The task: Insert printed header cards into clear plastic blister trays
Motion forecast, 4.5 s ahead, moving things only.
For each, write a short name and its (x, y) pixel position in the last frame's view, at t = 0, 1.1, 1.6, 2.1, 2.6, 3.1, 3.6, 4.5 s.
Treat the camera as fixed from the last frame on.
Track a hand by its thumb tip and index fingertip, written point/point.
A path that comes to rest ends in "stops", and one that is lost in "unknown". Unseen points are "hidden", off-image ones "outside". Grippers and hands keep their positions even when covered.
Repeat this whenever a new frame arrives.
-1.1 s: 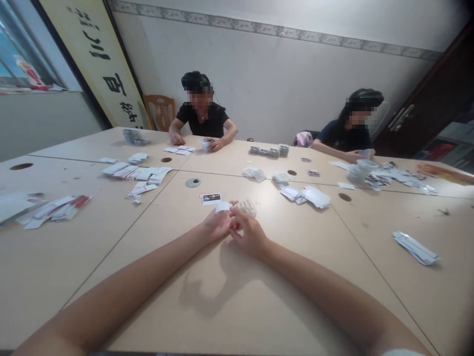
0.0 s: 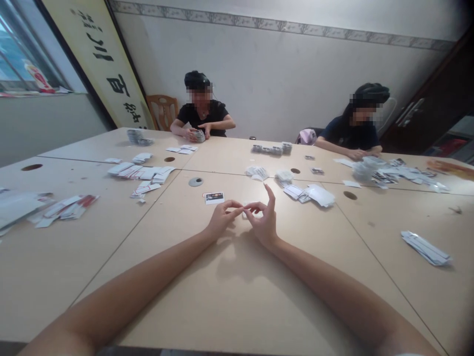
clear plastic blister tray: (247, 215) (247, 215) (247, 215) (247, 215) (247, 215) (247, 215) (227, 232) (248, 218)
left hand: (245, 207)/(243, 210) (214, 183)/(213, 186) unknown
right hand: (247, 209)/(264, 185) (246, 213)/(254, 190) (242, 219)/(244, 195) (242, 220)/(244, 196) (251, 210)/(264, 187) (251, 207)/(263, 188) (246, 209)/(258, 189) (251, 206)/(256, 209)

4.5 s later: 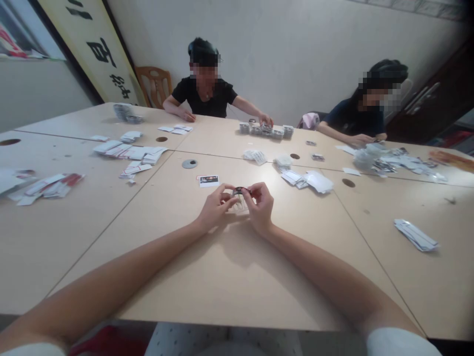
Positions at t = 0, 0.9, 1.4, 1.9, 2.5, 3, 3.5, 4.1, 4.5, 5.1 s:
clear plastic blister tray: (238, 200) (231, 202) stops
left hand: (240, 198)/(235, 193) (233, 205)/(234, 193) (230, 194)/(233, 192) (233, 195)/(233, 193) (233, 195)/(233, 194) (234, 195)/(233, 194) (234, 195)/(232, 194) (234, 194)/(232, 195) (232, 194)/(231, 195) (230, 192)/(229, 195)
right hand: (245, 190)/(250, 194) (239, 195)/(248, 197) stops

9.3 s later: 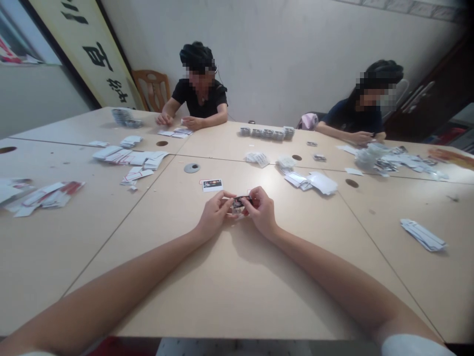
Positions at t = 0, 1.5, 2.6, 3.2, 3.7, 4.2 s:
right hand: (243, 198)/(252, 200) (248, 197)/(249, 199) (248, 196)/(249, 198) stops

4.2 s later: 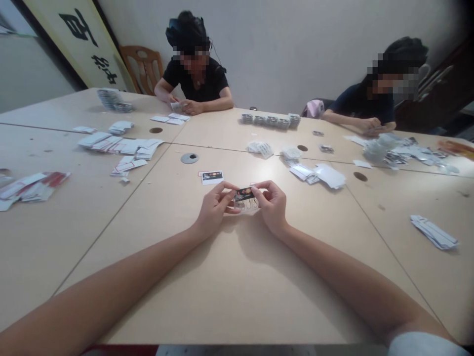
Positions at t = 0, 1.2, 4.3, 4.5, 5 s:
clear plastic blister tray: (246, 201) (245, 201) (257, 189) (258, 189) (251, 188)
black printed header card: (245, 194) (244, 194) (259, 180) (259, 180) (252, 182)
right hand: (254, 187)/(254, 190) (254, 188)/(256, 189) (263, 189)/(267, 181) (263, 188)/(266, 181) (258, 188)/(262, 183)

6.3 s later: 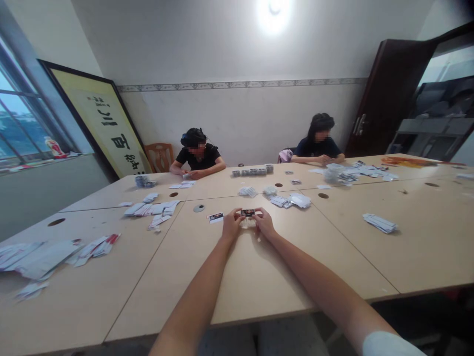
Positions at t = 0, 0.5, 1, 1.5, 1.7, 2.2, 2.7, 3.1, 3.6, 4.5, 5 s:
left hand: (244, 218)/(243, 209) (245, 219)/(247, 212) (244, 218)/(246, 213) (246, 218)/(247, 214) (247, 218)/(247, 215) (246, 221)/(248, 221) (246, 221)/(249, 222) (247, 220)/(252, 218) (244, 221)/(250, 221) (246, 224)/(248, 222) (244, 220)/(246, 223)

